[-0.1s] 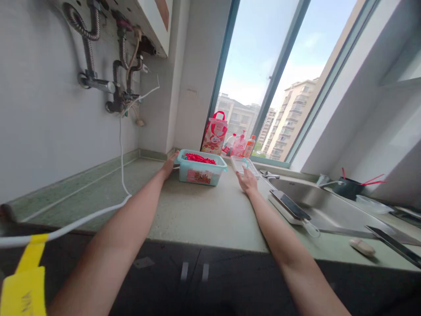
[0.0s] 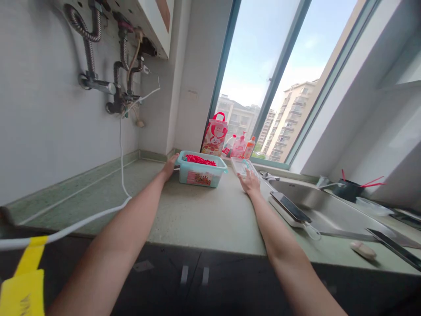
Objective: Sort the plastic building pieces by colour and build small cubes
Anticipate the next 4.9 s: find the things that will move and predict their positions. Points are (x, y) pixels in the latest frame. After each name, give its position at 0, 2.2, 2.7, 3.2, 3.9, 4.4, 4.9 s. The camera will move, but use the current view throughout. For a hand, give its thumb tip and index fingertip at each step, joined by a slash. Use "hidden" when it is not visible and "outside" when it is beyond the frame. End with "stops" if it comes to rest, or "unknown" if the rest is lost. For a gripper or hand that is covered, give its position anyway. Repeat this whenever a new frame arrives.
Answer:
turquoise plastic storage box: (201, 171) (206, 179) (207, 183) (207, 187) (206, 184) stops
translucent lid with turquoise handle: (243, 168) (240, 134) (206, 164) stops
pile of colourful building pieces: (200, 160) (207, 171) hidden hidden hidden hidden hidden
left hand: (179, 153)/(184, 157) (186, 161)/(189, 162) unknown
right hand: (239, 173)/(245, 168) (244, 139)/(242, 139) (204, 163)/(215, 165) (208, 166)/(220, 168) (222, 142)/(220, 155) (247, 167)/(233, 161) (212, 168)/(209, 155)

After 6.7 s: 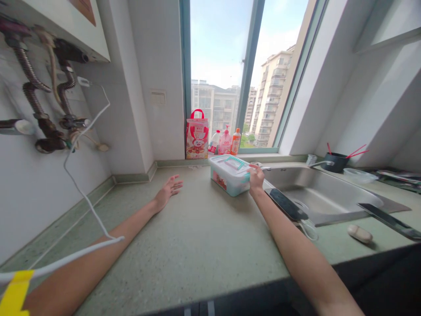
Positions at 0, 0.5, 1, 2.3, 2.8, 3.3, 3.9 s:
turquoise plastic storage box: (230, 178) (235, 176) (235, 176) (231, 177) (231, 178) (188, 199) (193, 201)
translucent lid with turquoise handle: (231, 165) (237, 164) (237, 164) (233, 165) (232, 165) (186, 182) (193, 185)
left hand: (174, 177)/(179, 177) (192, 207)/(187, 209) (194, 208)/(181, 213) (192, 207)/(180, 211) (187, 192)/(179, 200) (164, 172)/(169, 170) (172, 180)/(177, 171)
right hand: (249, 170)/(248, 166) (240, 170)/(245, 157) (196, 216)/(189, 213) (227, 177)/(226, 166) (233, 178)/(228, 172) (209, 199)/(202, 190) (219, 180)/(216, 173)

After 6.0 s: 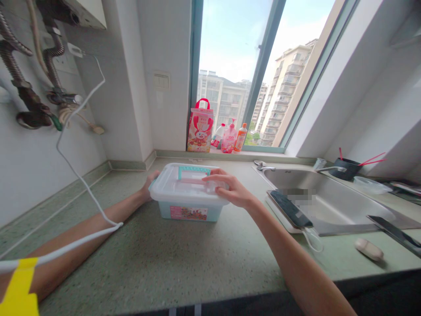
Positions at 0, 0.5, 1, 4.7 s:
turquoise plastic storage box: hidden (191, 202) (191, 197) (212, 175)
translucent lid with turquoise handle: (191, 183) (191, 181) (245, 151) hidden
pile of colourful building pieces: hidden hidden (192, 185) (206, 157)
right hand: (213, 189)/(203, 181) (213, 189)/(203, 177) (241, 168)/(249, 158) (215, 165)/(196, 160)

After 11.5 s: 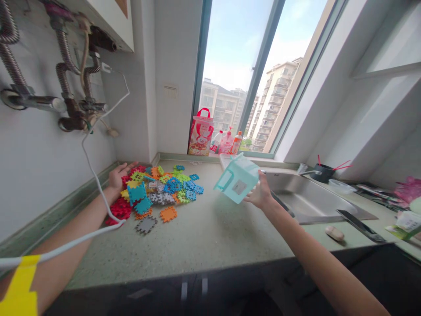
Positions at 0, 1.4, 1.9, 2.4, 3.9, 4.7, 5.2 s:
left hand: (129, 165)/(140, 163) (130, 164)/(141, 163) (131, 164)/(141, 164) (141, 167)/(136, 166) (179, 203)/(187, 198) (164, 187)/(164, 179) (161, 192)/(168, 182)
right hand: (259, 171)/(248, 176) (251, 182)/(251, 181) (251, 191)/(250, 189) (231, 201)/(229, 196) (206, 195)/(201, 186) (204, 202)/(197, 198) (204, 201)/(197, 197)

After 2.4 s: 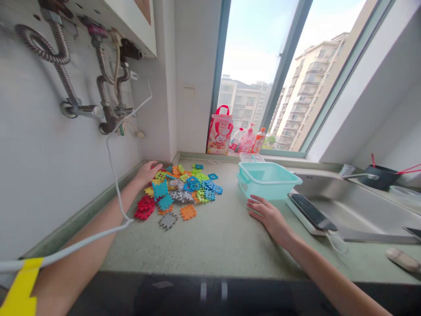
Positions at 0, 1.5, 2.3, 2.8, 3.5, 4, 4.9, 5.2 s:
dark blue square building piece: hidden (219, 189) (217, 195) (217, 195) (209, 194) (212, 194) (232, 215) (232, 215)
blue square building piece: hidden hidden (183, 182) (182, 184) (182, 184) (206, 191) (217, 223) (217, 223)
left hand: (163, 165)/(159, 164) (198, 202)/(206, 197) (184, 185)/(184, 177) (181, 189)/(188, 180) (183, 189)/(187, 182) (203, 198)/(209, 200) (200, 194)/(202, 187) (201, 197)/(200, 188)
right hand: (254, 204)/(251, 197) (225, 195)/(220, 185) (223, 202)/(216, 198) (223, 202)/(216, 197) (214, 197)/(211, 191) (208, 201)/(209, 196) (208, 197)/(203, 182) (208, 199)/(203, 186)

